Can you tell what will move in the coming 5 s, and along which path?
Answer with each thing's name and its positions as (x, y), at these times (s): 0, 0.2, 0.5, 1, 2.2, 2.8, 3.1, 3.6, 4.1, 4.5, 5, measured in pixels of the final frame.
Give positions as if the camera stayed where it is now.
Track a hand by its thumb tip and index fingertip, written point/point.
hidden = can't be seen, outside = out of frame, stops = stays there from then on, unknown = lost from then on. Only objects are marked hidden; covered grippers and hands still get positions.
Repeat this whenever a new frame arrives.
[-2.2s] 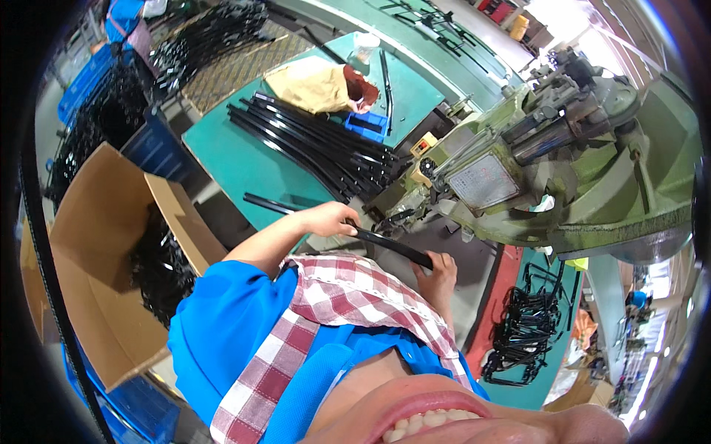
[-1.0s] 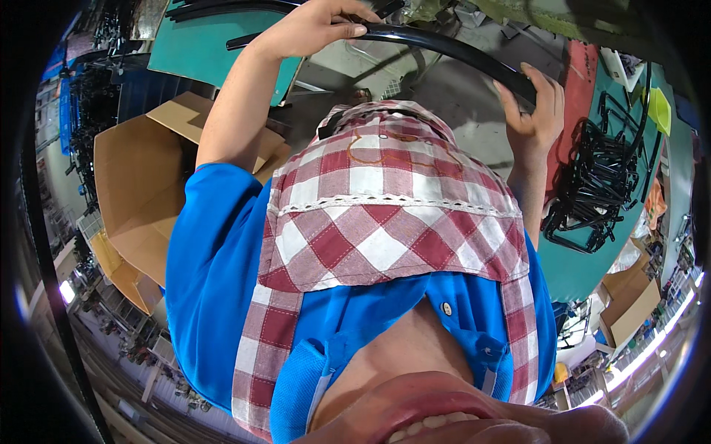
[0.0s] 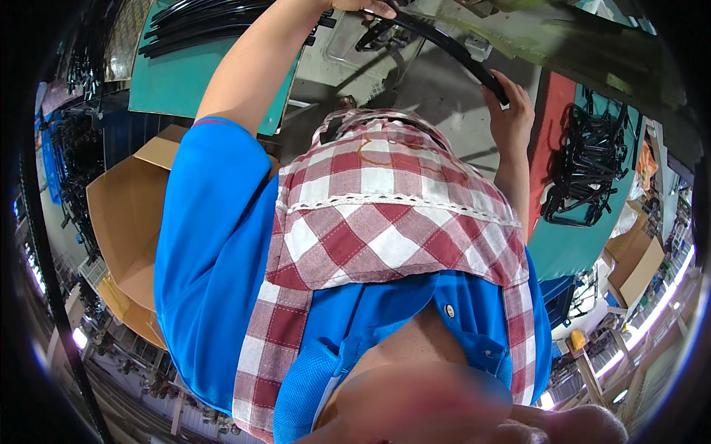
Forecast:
curved black metal tube: (400, 18) (403, 19) (402, 15) (396, 13) (420, 26) (413, 24) (422, 34) (417, 33) (407, 26) (401, 49) (425, 65)
left hand: (389, 17)/outside (390, 17)/(384, 3) (398, 16)/(371, 16) (394, 16)/(375, 15) (400, 23)/(387, 17) (402, 23)/(392, 10) (411, 30)/(401, 32) (406, 29)/(391, 27) outside outside outside
right hand: (485, 89)/(493, 74) (479, 86)/(489, 71) (384, 46)/(416, 8) (382, 38)/(406, 16) (451, 48)/(458, 38) (420, 43)/(434, 30) (446, 49)/(451, 42) (446, 60)/(451, 53) (449, 55)/(455, 48) (471, 91)/(476, 75) (496, 108)/(507, 100)

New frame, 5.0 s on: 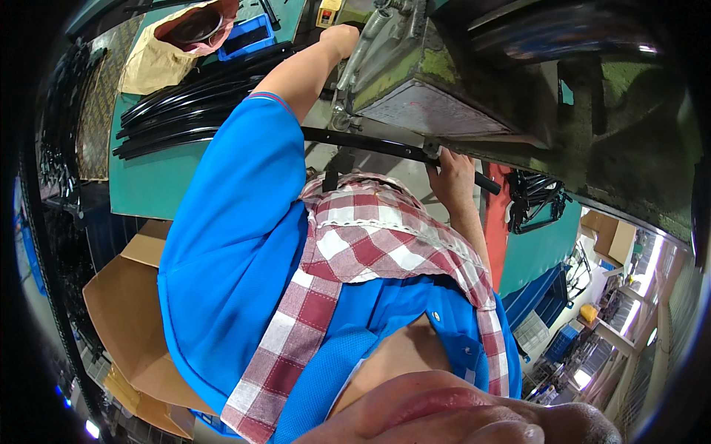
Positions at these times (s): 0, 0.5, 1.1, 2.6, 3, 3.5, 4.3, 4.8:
curved black metal tube: (361, 142) (351, 153) (345, 159) (325, 146) (337, 145) (339, 148) (342, 108) (347, 103)
left hand: (349, 40)/(350, 40) (351, 41)/(352, 40) (348, 42)/(348, 38) (352, 98)/(349, 94) (361, 100)/(353, 98) (352, 107)/(336, 113) (361, 98)/(353, 103) (357, 103)/(346, 102)
right hand: (429, 163)/(436, 153) (423, 167)/(423, 157) (417, 171)/(416, 160) (387, 138)/(384, 126) (392, 141)/(389, 130) (383, 139)/(378, 128) (354, 111)/(361, 88) (348, 110)/(355, 88)

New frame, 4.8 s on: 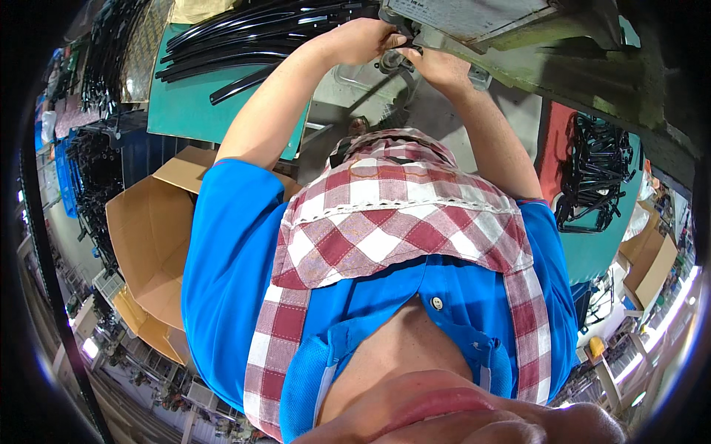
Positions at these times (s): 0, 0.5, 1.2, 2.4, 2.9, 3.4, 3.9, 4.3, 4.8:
curved black metal tube: (398, 44) (400, 43) (391, 53) (394, 50) (436, 59) (433, 60) (431, 52) (450, 90) (432, 92)
left hand: (407, 44)/(396, 43) (409, 44)/(396, 46) (411, 52)/(402, 46) (395, 52)/(384, 48) (427, 62)/(412, 62) (418, 69)/(414, 55) (424, 66)/(417, 45) (455, 106)/(441, 93) (436, 109)/(427, 88)
right hand: (397, 52)/(410, 32) (410, 55)/(418, 36) (401, 62)/(407, 41) (404, 59)/(420, 44) (455, 77)/(461, 64) (463, 79)/(468, 67) (512, 101)/(544, 93) (503, 151)/(522, 143) (468, 133)/(480, 126)

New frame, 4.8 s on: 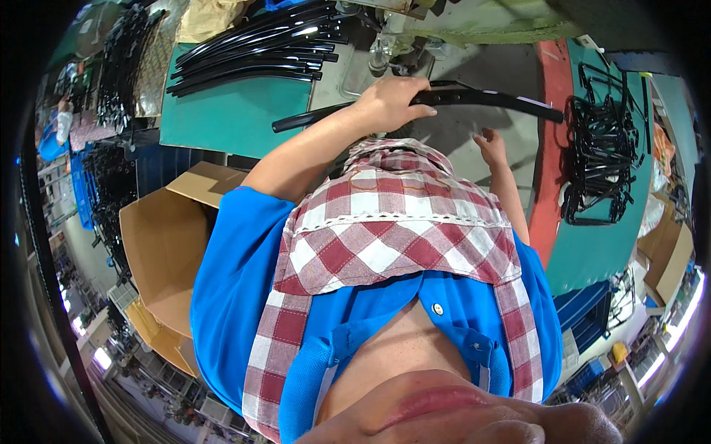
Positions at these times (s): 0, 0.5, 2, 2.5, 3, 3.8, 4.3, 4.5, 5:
curved black metal tube: (428, 98) (410, 105) hidden (359, 151) (401, 138) (423, 114) (400, 142) (393, 145) (373, 151)
left hand: (433, 113)/(424, 94) (418, 122)/(409, 101) (329, 193)/(326, 187) (327, 180)/(327, 175) (339, 178)/(335, 173) (365, 41)/(364, 34) (392, 20)/(395, 20) (404, 23)/(406, 21) (412, 21)/(412, 23)
right hand: (472, 135)/(483, 128) (467, 114)/(473, 112) (437, 125)/(428, 134) (433, 119)/(434, 116) (420, 113)/(431, 115) (443, 126)/(449, 116) (431, 160)/(434, 153) (427, 169)/(431, 161) (431, 183)/(435, 177)

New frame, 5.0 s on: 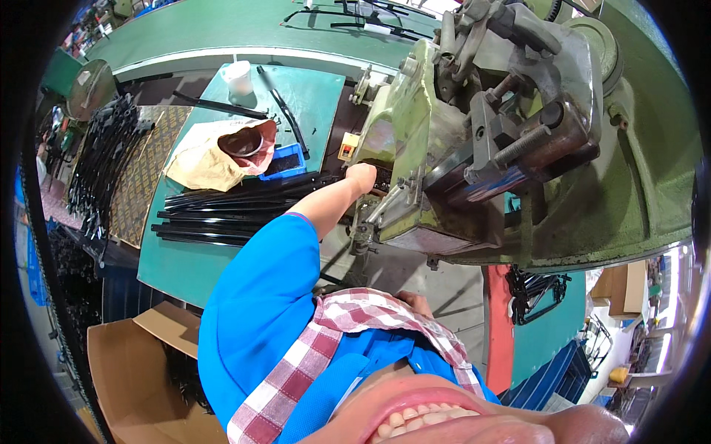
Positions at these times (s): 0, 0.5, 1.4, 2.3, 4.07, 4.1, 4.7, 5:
curved black metal tube: (342, 283) (370, 289) (413, 299) (371, 306) (364, 294) stops
short black part: hidden hidden hidden hidden (394, 272) (394, 270) (396, 243) (385, 237)
left hand: (368, 177)/(367, 178) (369, 170)/(366, 171) (359, 166)/(354, 164) (360, 202)/(360, 201) (378, 274)/(375, 272) (379, 273)/(377, 271) (383, 240)/(378, 241) (373, 233)/(371, 233)
right hand: (391, 302)/(393, 298) (398, 298)/(398, 293) (404, 305)/(406, 305) (391, 305)/(389, 297) (394, 279)/(397, 271) (394, 278)/(398, 269) (390, 250)/(389, 237) (381, 246)/(381, 232)

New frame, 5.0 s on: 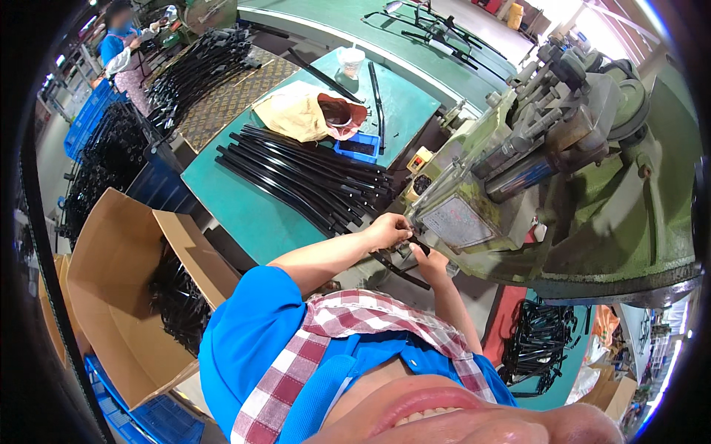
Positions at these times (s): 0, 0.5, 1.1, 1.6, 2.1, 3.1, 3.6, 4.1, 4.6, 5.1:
curved black metal tube: (280, 194) (280, 194) (280, 194) (280, 194) (280, 194) (280, 194) (280, 194) (282, 201) (331, 254) (348, 256)
left hand: (411, 235)/(409, 235) (377, 235)/(379, 236) (371, 271)/(378, 260) (349, 251)/(354, 247) (388, 290)/(397, 287) (335, 250)/(342, 243) (302, 226)/(308, 220) (309, 218)/(311, 213) (366, 281)/(371, 272) (338, 267)/(335, 259)
right hand: (412, 249)/(417, 239) (417, 260)/(422, 249) (376, 271)/(371, 271) (356, 262)/(349, 254) (388, 308)/(390, 305) (407, 156)/(392, 157) (374, 239)/(367, 229) (376, 265)/(369, 255) (376, 292)/(384, 270) (407, 285)/(410, 274)

